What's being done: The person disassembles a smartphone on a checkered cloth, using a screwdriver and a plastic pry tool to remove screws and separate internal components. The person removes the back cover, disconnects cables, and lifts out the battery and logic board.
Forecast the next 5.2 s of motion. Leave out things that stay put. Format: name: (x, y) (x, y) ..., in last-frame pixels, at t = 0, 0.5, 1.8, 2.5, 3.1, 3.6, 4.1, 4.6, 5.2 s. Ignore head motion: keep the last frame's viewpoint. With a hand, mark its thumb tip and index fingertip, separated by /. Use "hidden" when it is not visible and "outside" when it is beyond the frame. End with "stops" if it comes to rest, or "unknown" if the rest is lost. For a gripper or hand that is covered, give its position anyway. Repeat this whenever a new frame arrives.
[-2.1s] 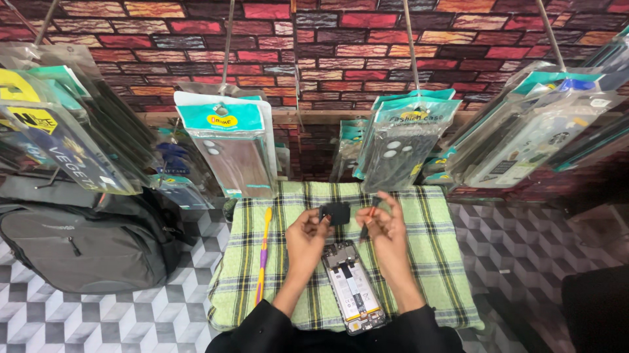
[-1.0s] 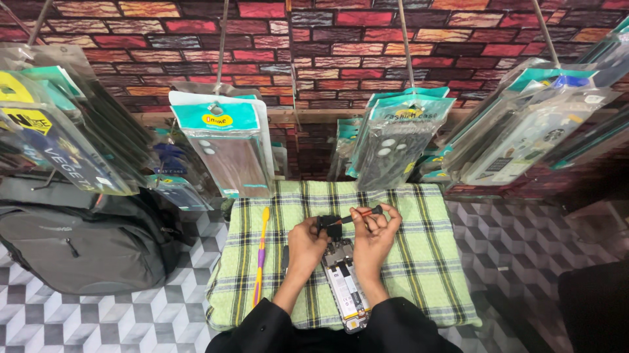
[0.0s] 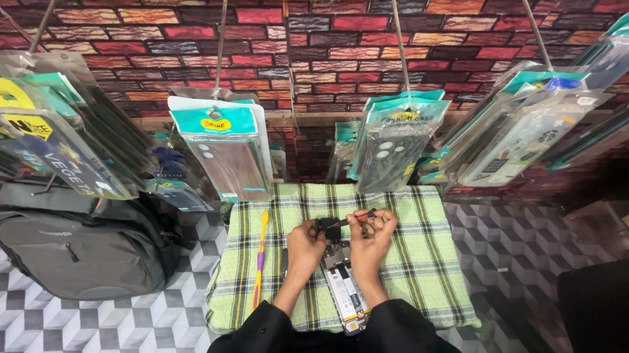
right hand: (350, 218)/(373, 212) (350, 219)/(367, 210) (348, 219)/(366, 206) (339, 221)/(360, 209) (332, 225)/(360, 219) (337, 224)/(358, 216) (338, 222)/(360, 210) (347, 227)/(361, 211) (349, 228)/(362, 212)

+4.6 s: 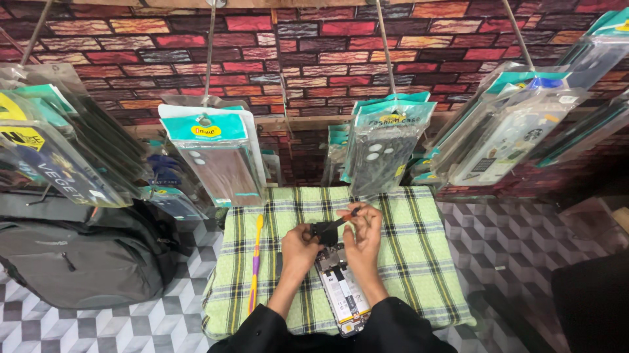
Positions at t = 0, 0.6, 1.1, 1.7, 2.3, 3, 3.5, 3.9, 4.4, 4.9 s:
black and orange screwdriver: (341, 221) (342, 222) (351, 220) (364, 275) (354, 276) (355, 271) (351, 271) stops
black plastic board cover: (324, 232) (324, 233) (329, 230) (339, 284) (333, 283) stops
left hand: (316, 238)/(314, 230) (316, 238)/(314, 230) (317, 236)/(321, 229) (327, 292)/(330, 283) (322, 289)/(326, 282) (323, 284)/(326, 278) stops
right hand: (344, 230)/(356, 213) (345, 230)/(358, 214) (346, 231)/(364, 212) (363, 286)/(388, 266) (349, 287)/(366, 273) (345, 279)/(366, 267) (352, 278)/(365, 265) (354, 276)/(366, 262) (349, 277)/(364, 262) (355, 274)/(364, 259)

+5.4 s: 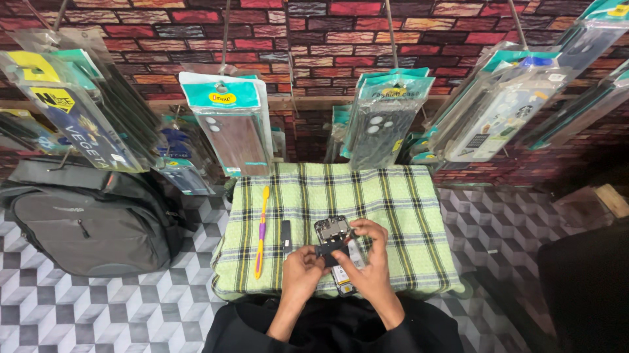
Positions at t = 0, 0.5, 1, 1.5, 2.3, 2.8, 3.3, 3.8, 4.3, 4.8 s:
black and orange screwdriver: (347, 239) (350, 237) (360, 236) (373, 228) (374, 232) (369, 228) (362, 244) (357, 246) (354, 249) (353, 249)
black plastic board cover: (332, 253) (332, 253) (340, 243) (338, 230) (337, 231) (338, 236) (340, 228) (341, 228) (338, 248) (340, 254)
left hand: (322, 258)/(324, 252) (323, 259)/(324, 252) (330, 253)/(333, 247) (325, 251)/(326, 241) (328, 248)/(327, 247) (330, 253)/(332, 245) (336, 254)/(337, 244) (336, 257)/(339, 246) (331, 253)/(337, 239) (329, 246)/(338, 236)
right hand: (340, 253)/(357, 234) (340, 249)/(359, 230) (351, 249)/(374, 231) (370, 236)/(400, 220) (372, 239)/(394, 222) (367, 235)/(370, 223) (347, 240)/(348, 237) (346, 241)/(347, 239) (342, 248)/(346, 246) (342, 248)/(346, 244)

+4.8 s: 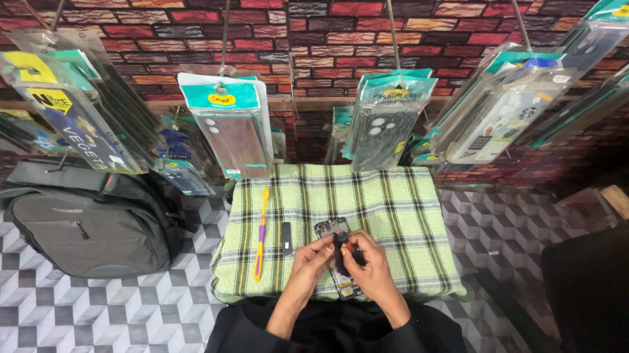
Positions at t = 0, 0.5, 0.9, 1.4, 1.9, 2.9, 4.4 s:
black and orange screwdriver: (354, 251) (356, 245) (357, 246) (364, 241) (360, 244) (365, 241) (355, 233)
black plastic board cover: (340, 256) (340, 240) (339, 233) (351, 246) (348, 251) (274, 196) (275, 188)
left hand: (329, 248)/(339, 238) (331, 246)/(345, 267) (334, 252)/(344, 246) (327, 244)/(347, 258) (331, 254)/(347, 238) (266, 204)/(261, 196) (327, 254)/(309, 227)
right hand: (343, 249)/(347, 246) (347, 243)/(350, 241) (347, 249)/(347, 248) (355, 241)/(351, 243) (353, 246)/(349, 245) (354, 241)/(353, 241) (327, 259)/(364, 218)

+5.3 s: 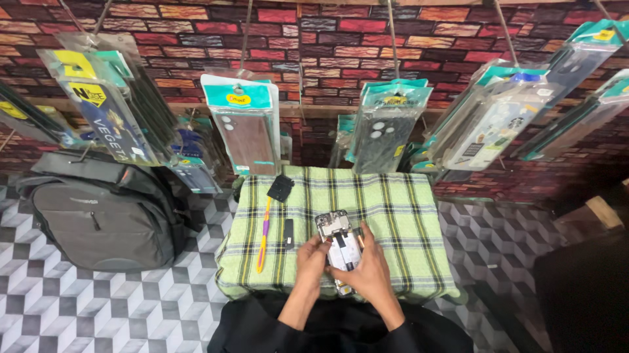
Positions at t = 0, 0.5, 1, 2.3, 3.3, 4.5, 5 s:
opened smartphone: (341, 249) (333, 244) (336, 242) (337, 246) (336, 248) (339, 263) (339, 264)
phone logic board: (333, 223) (326, 215) (330, 214) (328, 220) (327, 223) (337, 235) (337, 235)
left hand: (329, 242)/(333, 232) (320, 235)/(323, 223) (324, 236)/(323, 221) (322, 229)/(330, 228) (320, 230)/(327, 229) (318, 237)/(337, 238) (315, 235)/(335, 240)
right hand: (329, 270)/(367, 221) (340, 246)/(366, 221) (337, 247)/(350, 232) (342, 247)/(340, 241) (348, 247)/(345, 252) (348, 245)/(354, 224) (347, 243)/(356, 222)

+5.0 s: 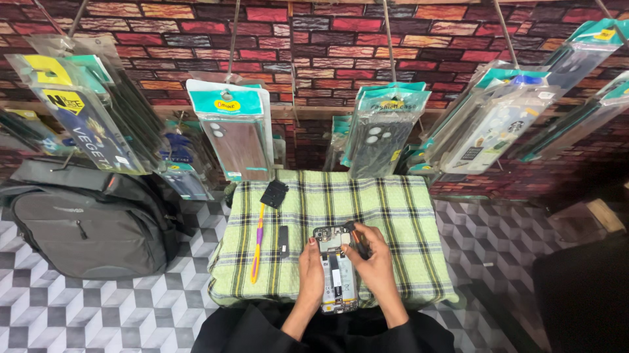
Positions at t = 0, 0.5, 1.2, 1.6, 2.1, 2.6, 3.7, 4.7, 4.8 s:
black and orange screwdriver: (358, 242) (358, 242) (354, 242) (353, 242) (349, 246) (346, 240) (354, 235) (399, 222) (404, 222)
phone logic board: (333, 239) (333, 240) (332, 240) (332, 240) (330, 239) (333, 241) (336, 244) (369, 230) (374, 229)
right hand: (343, 247)/(352, 225) (344, 249)/(353, 225) (342, 250)/(349, 227) (341, 244)/(344, 224) (333, 248)/(341, 236) (327, 254)/(341, 228) (345, 235)/(351, 230) (381, 228)/(386, 218) (386, 227)/(391, 218)

